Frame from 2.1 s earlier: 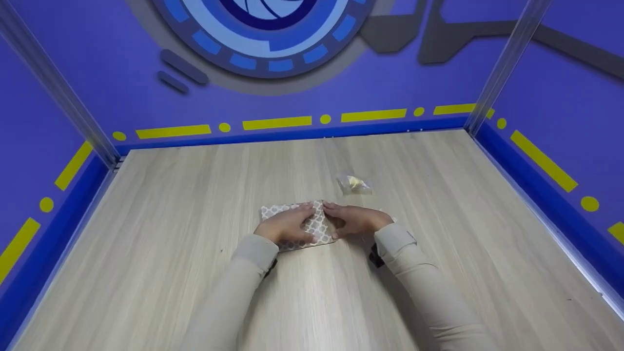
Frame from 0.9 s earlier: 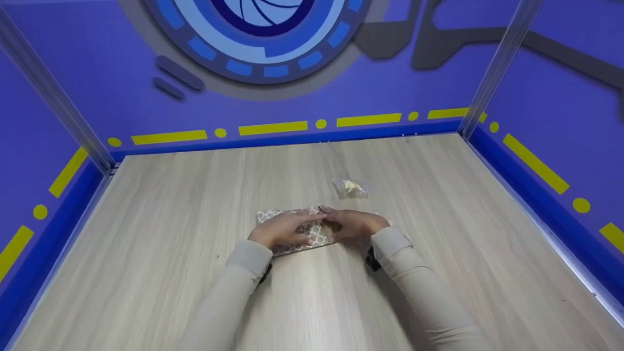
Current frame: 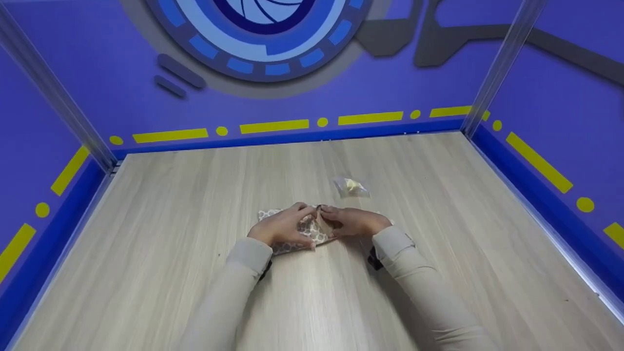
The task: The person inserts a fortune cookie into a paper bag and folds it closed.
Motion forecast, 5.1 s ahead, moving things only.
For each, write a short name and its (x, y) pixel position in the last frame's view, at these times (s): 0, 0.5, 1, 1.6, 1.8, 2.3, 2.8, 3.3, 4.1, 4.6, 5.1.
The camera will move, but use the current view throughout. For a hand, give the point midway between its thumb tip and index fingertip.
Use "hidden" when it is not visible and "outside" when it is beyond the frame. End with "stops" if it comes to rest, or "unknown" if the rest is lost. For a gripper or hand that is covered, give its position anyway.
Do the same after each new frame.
fortune cookie in clear wrapper: hidden hidden hidden hidden hidden (377, 235) (377, 235) (377, 235) (375, 229) (372, 226) (364, 214)
right hand: (328, 226) (330, 226) (329, 227) (332, 226) (335, 224) (353, 214) (372, 213) (382, 219) (383, 218) (380, 213) (374, 205)

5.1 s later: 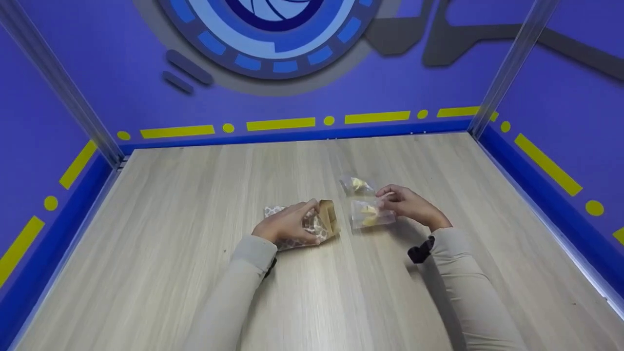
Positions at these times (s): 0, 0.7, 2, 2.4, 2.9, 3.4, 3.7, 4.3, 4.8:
fortune cookie in clear wrapper: (371, 214) (356, 204) (337, 217) (334, 218) (329, 218) (326, 218) (325, 219) hidden hidden
right hand: (381, 204) (370, 197) (347, 210) (343, 212) (336, 213) (338, 215) (336, 217) (331, 219) (325, 221)

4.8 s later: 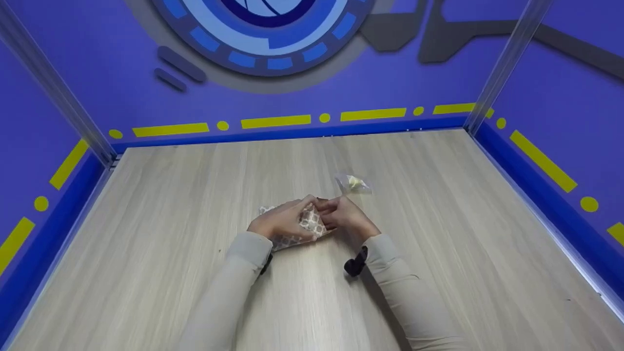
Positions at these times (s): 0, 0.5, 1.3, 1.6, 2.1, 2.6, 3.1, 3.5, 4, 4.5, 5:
right hand: (321, 219) (321, 215) (328, 202) (326, 200) (323, 200) (334, 196) (348, 191) (359, 184) (363, 186) (364, 188) (360, 190)

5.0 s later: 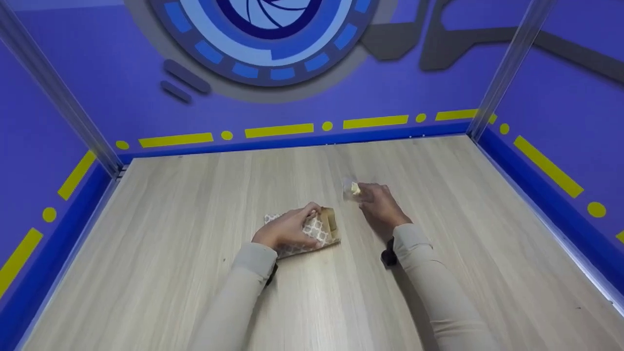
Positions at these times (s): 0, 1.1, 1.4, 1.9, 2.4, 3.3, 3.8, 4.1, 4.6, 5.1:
fortune cookie in clear wrapper: (356, 190) (356, 195) (356, 197) (360, 195) (362, 196) (349, 207) (339, 216) (336, 218) (331, 221) (330, 222)
right hand: (363, 198) (364, 200) (365, 202) (370, 196) (376, 193) (362, 202) (352, 211) (350, 214) (343, 216) (340, 216)

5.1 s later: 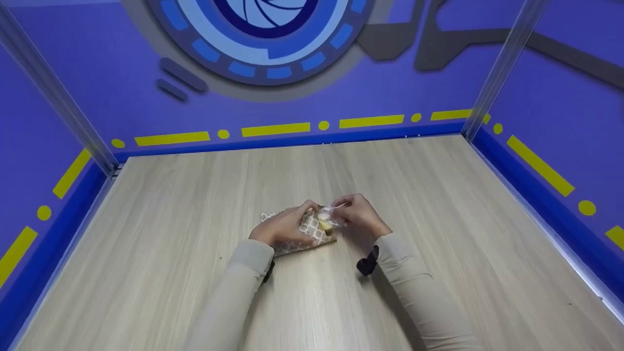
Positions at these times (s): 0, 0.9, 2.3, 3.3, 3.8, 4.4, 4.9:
right hand: (336, 214) (332, 217) (330, 215) (335, 201) (333, 199) stops

